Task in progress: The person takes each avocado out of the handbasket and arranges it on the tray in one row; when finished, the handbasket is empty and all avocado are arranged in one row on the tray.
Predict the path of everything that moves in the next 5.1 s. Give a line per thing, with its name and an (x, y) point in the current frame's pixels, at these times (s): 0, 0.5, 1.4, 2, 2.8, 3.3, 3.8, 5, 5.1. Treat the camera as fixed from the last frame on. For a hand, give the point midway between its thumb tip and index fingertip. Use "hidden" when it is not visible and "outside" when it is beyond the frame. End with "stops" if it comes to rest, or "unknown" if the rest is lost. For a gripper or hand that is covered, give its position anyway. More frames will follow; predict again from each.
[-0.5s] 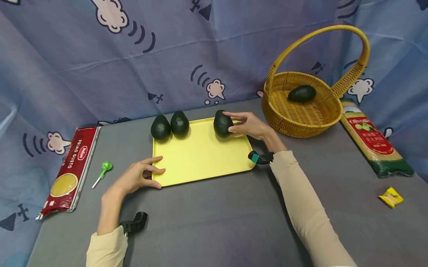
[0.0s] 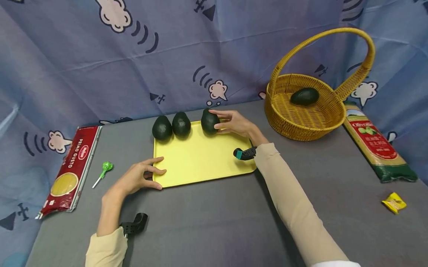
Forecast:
dark green avocado: (210, 122) (200, 122) stops
dark green avocado: (305, 96) (305, 96) (305, 96) (305, 96) (304, 97) (298, 97) (297, 102) (297, 96) (295, 96)
right hand: (220, 119) (209, 119) (218, 117) (249, 114) (321, 85) (318, 86) (305, 93) stops

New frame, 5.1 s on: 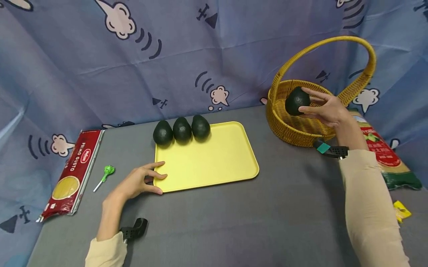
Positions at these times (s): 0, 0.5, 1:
dark green avocado: (297, 102) (276, 107) (247, 114)
right hand: (307, 99) (286, 107) (258, 115)

